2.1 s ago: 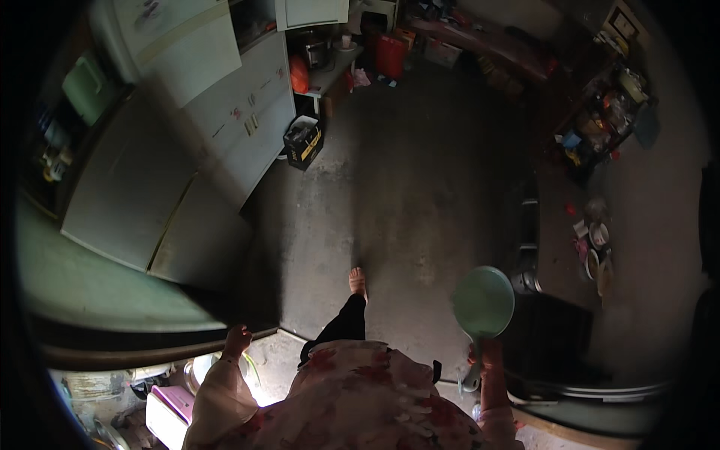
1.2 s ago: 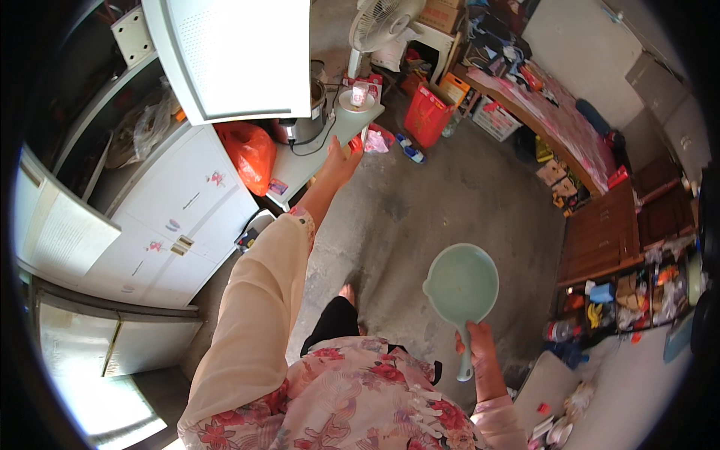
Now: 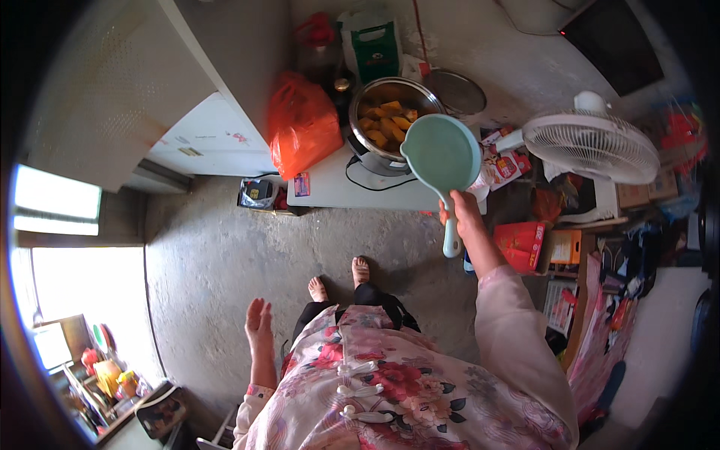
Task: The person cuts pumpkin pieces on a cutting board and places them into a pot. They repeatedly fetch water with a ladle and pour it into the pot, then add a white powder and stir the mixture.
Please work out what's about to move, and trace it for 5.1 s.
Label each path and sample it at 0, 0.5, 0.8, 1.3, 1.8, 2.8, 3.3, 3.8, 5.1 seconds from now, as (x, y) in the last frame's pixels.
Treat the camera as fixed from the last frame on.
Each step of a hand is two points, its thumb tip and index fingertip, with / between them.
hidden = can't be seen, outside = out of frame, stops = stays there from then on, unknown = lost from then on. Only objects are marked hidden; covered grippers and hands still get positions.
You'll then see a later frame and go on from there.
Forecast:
light green plastic water ladle: (442, 155) (449, 122) (456, 115) (451, 100) (454, 189) (74, 330) (47, 287) (36, 253) (31, 211)
left hand: (262, 311)/(255, 299) (265, 339)/(258, 331) (258, 345)/(249, 338) (266, 363)/(258, 357) (232, 415)/(225, 414) (90, 352)/(94, 345) (56, 307)/(58, 303) (41, 265)/(43, 264) (33, 215)/(33, 215)
right hand: (450, 189)/(444, 200) (456, 146)/(451, 151) (464, 137)/(462, 148) (462, 138)/(479, 115) (421, 201)/(420, 204) (85, 341)/(87, 342) (55, 299)/(57, 300) (40, 264)/(43, 266) (37, 165)/(38, 165)

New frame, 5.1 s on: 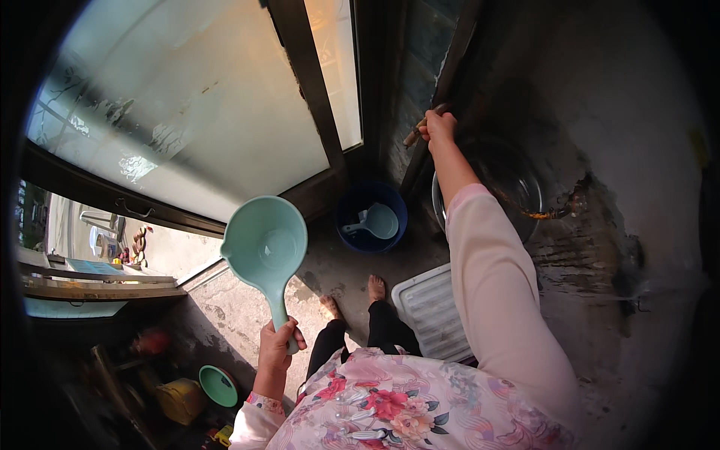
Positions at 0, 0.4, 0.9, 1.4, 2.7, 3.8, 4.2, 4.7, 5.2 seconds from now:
light green plastic water ladle: (266, 243) (296, 240) (283, 183) (310, 178) (356, 177) (391, 177) (394, 184) (393, 191) (385, 188)
left hand: (291, 323)/(294, 323) (301, 319)/(303, 320) (282, 263)/(284, 265) (307, 250)/(308, 253) (352, 236)/(353, 240) (262, 324)/(256, 323) (265, 321)/(260, 318) (268, 326)/(262, 324) (269, 334)/(263, 332)
right hand: (427, 112)/(427, 116) (438, 98)/(439, 106) (421, 143)/(429, 144) (552, 173)/(572, 179) (479, 211)/(484, 205) (392, 205)/(387, 211) (397, 211)/(393, 217) (397, 219)/(394, 225) (392, 217)/(389, 223)

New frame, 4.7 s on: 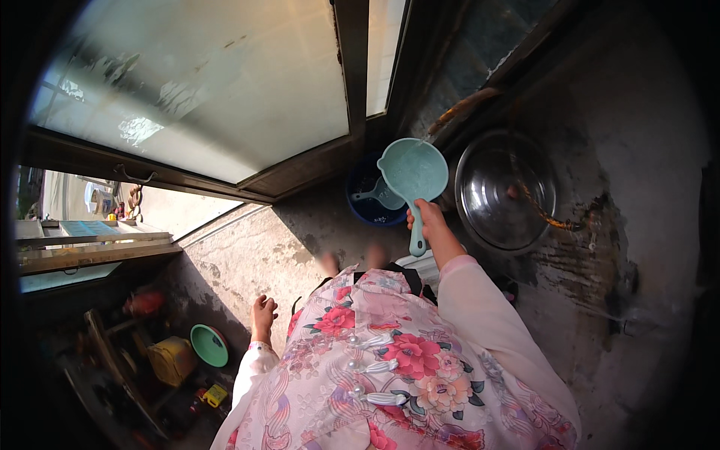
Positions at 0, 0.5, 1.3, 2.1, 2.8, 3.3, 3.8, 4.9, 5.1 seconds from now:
light green plastic water ladle: (414, 172) (406, 168) (407, 164) (410, 175) (433, 384) outside outside outside outside
left hand: (271, 299)/(265, 295) (272, 306)/(266, 303) (271, 298)/(264, 294) (271, 284)/(265, 279) (332, 227)/(336, 224) (391, 418)/(398, 413) outside outside outside
right hand: (415, 201)/(411, 206) (410, 199)/(406, 204) (410, 197)/(407, 201) (415, 210)/(414, 214) (395, 405)/(389, 403) outside outside outside outside

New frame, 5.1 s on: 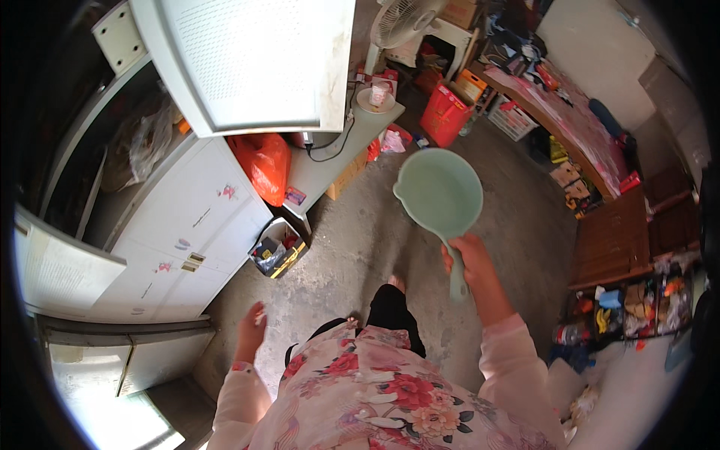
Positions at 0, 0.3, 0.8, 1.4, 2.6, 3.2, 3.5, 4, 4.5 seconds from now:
light green plastic water ladle: (440, 195) (396, 99) (345, 69) (324, 56) (342, 54) (317, 171) (305, 277) outside hidden
left hand: (261, 322)/(257, 309) (267, 353)/(262, 350) (350, 332)/(341, 335) (369, 343)/(359, 348) (421, 295)/(411, 302) (460, 390)/(455, 397) (412, 447)/outside outside outside
right hand: (450, 244)/(446, 246) (414, 126)/(413, 127) (365, 83)/(365, 84) (353, 66)/(347, 52) (363, 75)/(358, 69) (413, 170)/(411, 171) (322, 261)/(330, 263) outside outside

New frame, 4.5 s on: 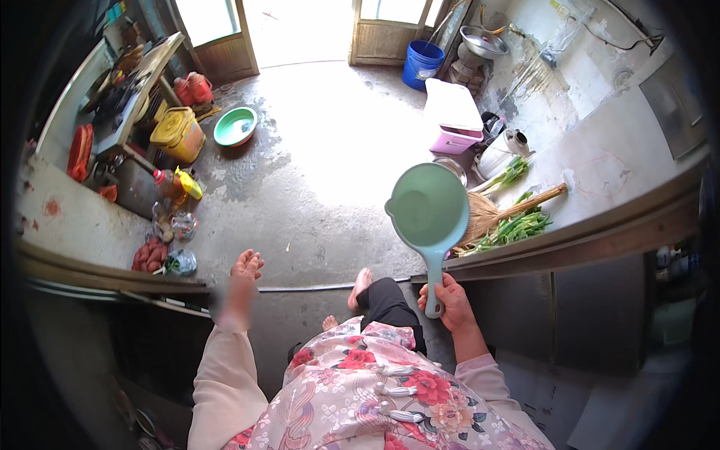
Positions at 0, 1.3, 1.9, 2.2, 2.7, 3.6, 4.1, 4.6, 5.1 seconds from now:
light green plastic water ladle: (429, 208) (442, 20) (443, 12) (442, 13) (442, 14) (443, 14) (441, 7) outside (438, 4)
left hand: (254, 251)/(253, 245) (388, 15)/(388, 19) (388, 12)/(385, 17) (378, 5)/(374, 9) (380, 8)/(376, 13) (391, 8)/(388, 12) (422, 6)/(420, 12) (438, 2)/(442, 7) (440, 8)/(441, 11)
right hand: (437, 274)/(431, 269) (445, 29)/(442, 31) (445, 19)/(444, 21) (443, 20)/(442, 22) (443, 20)/(441, 22) (444, 20)/(443, 22) (444, 14)/(443, 16) (440, 3)/(439, 5) (452, 8)/(453, 12)

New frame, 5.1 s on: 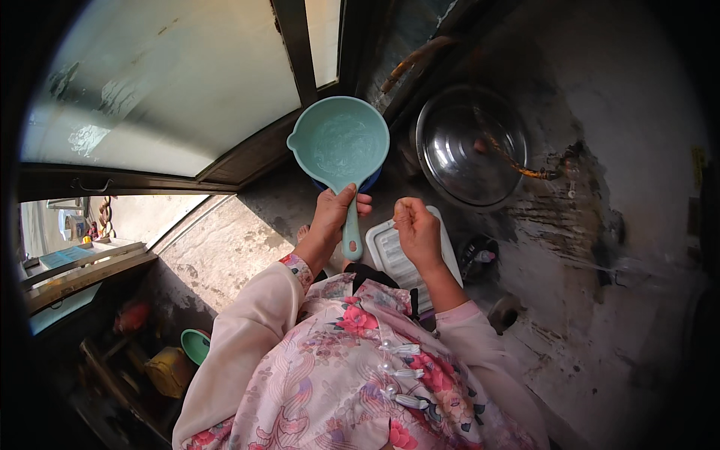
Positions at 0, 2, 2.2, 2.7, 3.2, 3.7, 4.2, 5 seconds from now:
light green plastic water ladle: (340, 144) (160, 382) (158, 413) (140, 417) (118, 426) (105, 432) (105, 422) (128, 438)
left hand: (353, 185)/(358, 191) (196, 340)/(203, 327) (182, 365)/(183, 349) (233, 439)/(237, 436) (275, 417)/(278, 415) (249, 409)/(256, 409) (228, 380)/(237, 381) (302, 417)/(310, 414)
right hand: (396, 207)/(400, 206) (225, 367)/(229, 360) (206, 385)/(210, 378) (158, 389)/(162, 384) (118, 381)/(122, 377) (97, 380)/(100, 379) (102, 387)/(106, 386) (193, 428)/(193, 420)

